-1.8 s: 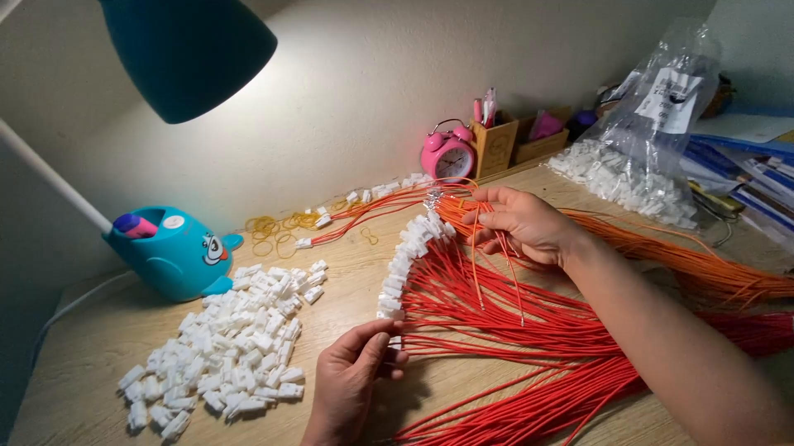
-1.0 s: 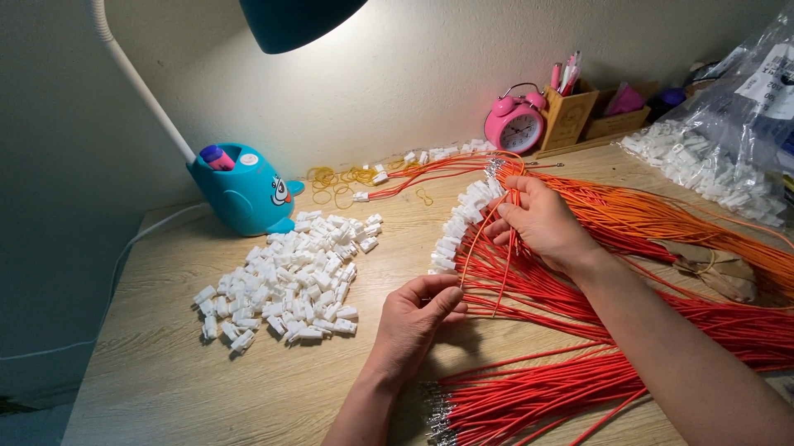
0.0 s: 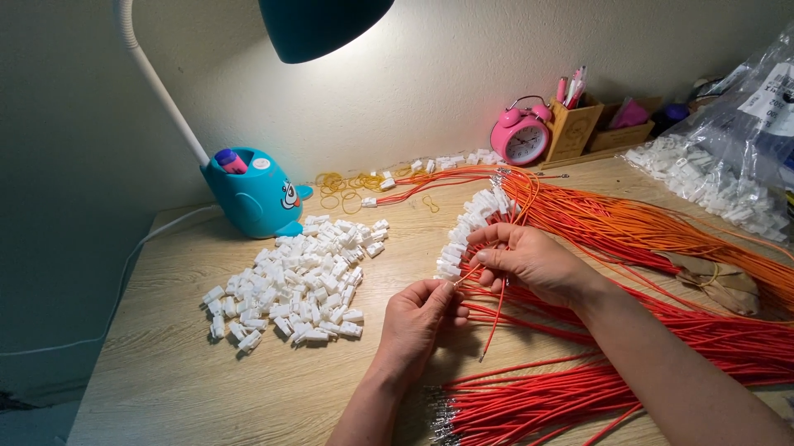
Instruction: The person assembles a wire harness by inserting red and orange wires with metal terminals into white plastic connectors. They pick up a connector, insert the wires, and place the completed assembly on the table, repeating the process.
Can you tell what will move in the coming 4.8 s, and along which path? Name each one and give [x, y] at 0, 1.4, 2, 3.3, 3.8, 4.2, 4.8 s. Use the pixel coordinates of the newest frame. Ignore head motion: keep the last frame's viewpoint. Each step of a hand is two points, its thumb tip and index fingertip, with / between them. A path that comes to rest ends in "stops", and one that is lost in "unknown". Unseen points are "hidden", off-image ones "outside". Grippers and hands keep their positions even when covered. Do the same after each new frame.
left hand: [450, 284]/[455, 293] [446, 284]/[455, 286] [444, 293]/[436, 271] [440, 285]/[431, 274] [439, 285]/[432, 275] [434, 276]/[439, 274] [443, 280]/[443, 272]

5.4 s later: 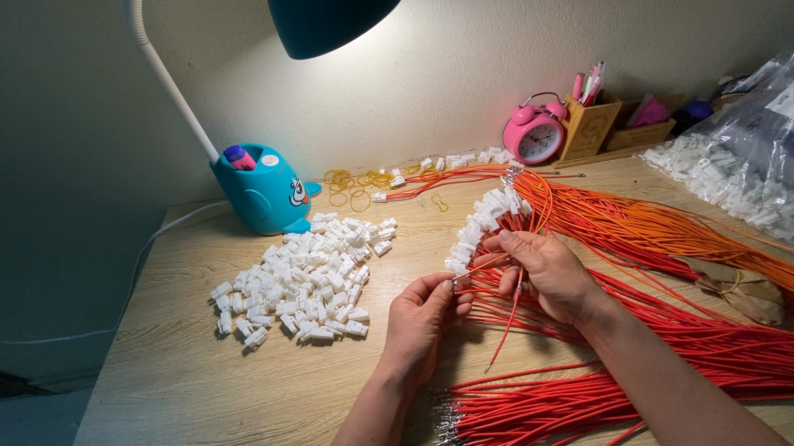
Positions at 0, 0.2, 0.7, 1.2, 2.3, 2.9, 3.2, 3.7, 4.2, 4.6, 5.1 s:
orange wire with metal terminals: [515, 253] [512, 253] [510, 254] [509, 253] [508, 256] [514, 251] [519, 241] [527, 230] [524, 230] [525, 235] [528, 240]
left hand: [451, 283]/[455, 278] [449, 283]/[455, 277] [446, 285]/[448, 273] stops
right hand: [503, 233]/[480, 247] [497, 239]/[481, 248] [489, 258]/[487, 249] [490, 257]/[487, 249] [487, 260]/[485, 255] [499, 238]/[485, 240] [512, 233]/[502, 231] [524, 224]/[516, 220] [525, 223]/[514, 216] [507, 252]/[505, 223] [514, 249]/[514, 236]

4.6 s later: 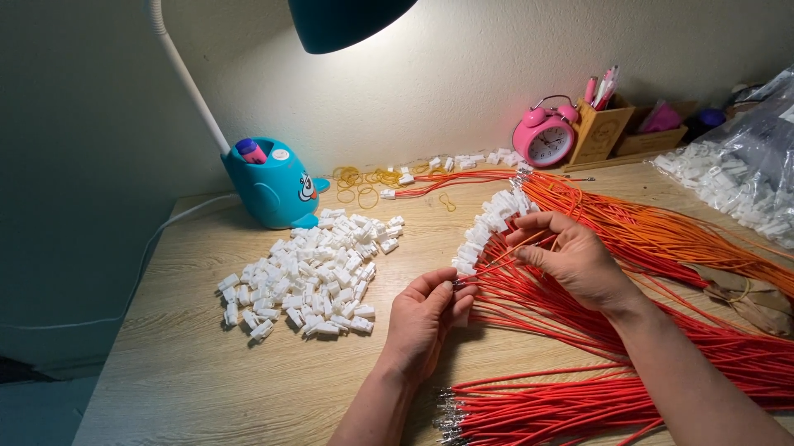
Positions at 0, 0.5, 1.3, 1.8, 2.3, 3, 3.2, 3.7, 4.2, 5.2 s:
right hand: [515, 253]/[514, 224] [522, 251]/[522, 238] stops

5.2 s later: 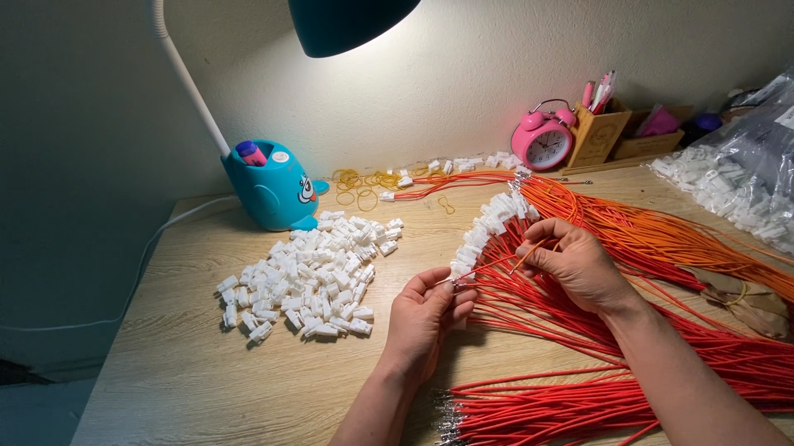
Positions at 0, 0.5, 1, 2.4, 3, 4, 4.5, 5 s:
orange wire with metal terminals: [538, 244] [538, 244] [539, 244] [545, 232] [500, 194] hidden hidden hidden
left hand: [452, 283]/[450, 272] [453, 283]/[455, 275] [452, 284]/[455, 276] [414, 303]/[415, 290] [265, 377]/[267, 361] [433, 295]/[435, 280] [439, 292]/[436, 277] [429, 285]/[437, 279]
right hand: [520, 252]/[526, 240] [521, 251]/[527, 241] [521, 250]/[528, 239] [553, 223]/[552, 211] [535, 179]/[467, 171] [463, 281]/[456, 258] [457, 296]/[455, 305] [462, 296]/[462, 297]

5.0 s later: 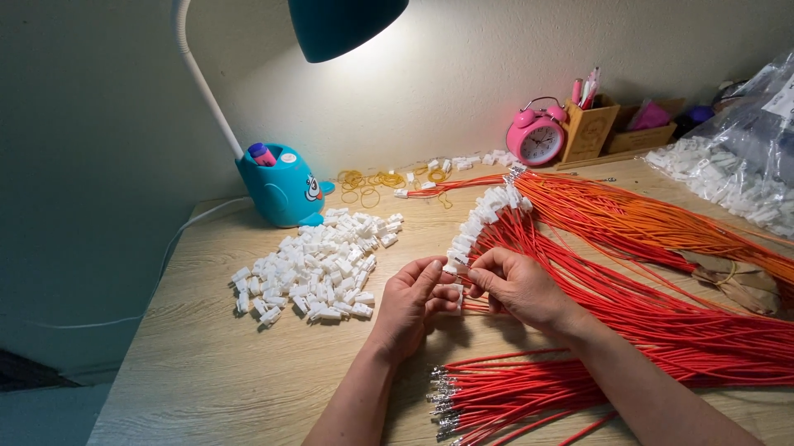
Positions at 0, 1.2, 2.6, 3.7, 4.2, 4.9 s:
white plastic connector: hidden hidden [415, 253] [440, 276] [442, 277] [449, 284]
red wire with metal terminals: [474, 278] [467, 285] [465, 299] [471, 296] [472, 298] [468, 304]
left hand: [438, 264]/[446, 259] [456, 279]/[454, 278] [426, 252]/[428, 242] [433, 269]/[434, 266] [433, 269]/[434, 268] [447, 271]/[445, 271]
right hand: [470, 273]/[470, 275] [470, 287]/[470, 292] [466, 289]/[466, 294] [469, 280]/[470, 289] [472, 287]/[472, 295] [471, 291]/[471, 295]

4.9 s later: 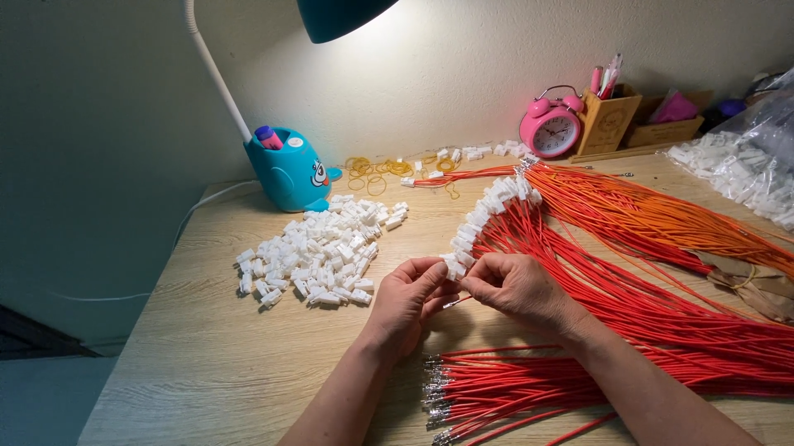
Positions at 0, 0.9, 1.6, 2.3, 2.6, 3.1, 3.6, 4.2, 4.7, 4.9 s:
white plastic connector: hidden hidden hidden hidden hidden hidden hidden [414, 224] [432, 266] [441, 267]
red wire with metal terminals: [466, 296] [467, 298] [469, 298] [471, 289] [481, 288] [476, 281] [472, 275] hidden hidden hidden
left hand: [447, 262]/[445, 262] [449, 264]/[446, 263] [450, 265]/[447, 264] [453, 265]/[449, 263] [458, 272]/[460, 278] [457, 270]/[456, 274] [389, 224]/[393, 226] [414, 232]/[414, 223] [434, 275]/[426, 254] [436, 268]/[434, 258]
right hand: [470, 283]/[471, 287] [471, 285]/[469, 289] [468, 286]/[470, 290] [465, 276]/[467, 284] [472, 264]/[478, 272] [462, 278]/[457, 274] [468, 270]/[462, 283] [462, 283]/[459, 286] [468, 278]/[466, 281] [471, 274]/[468, 273]

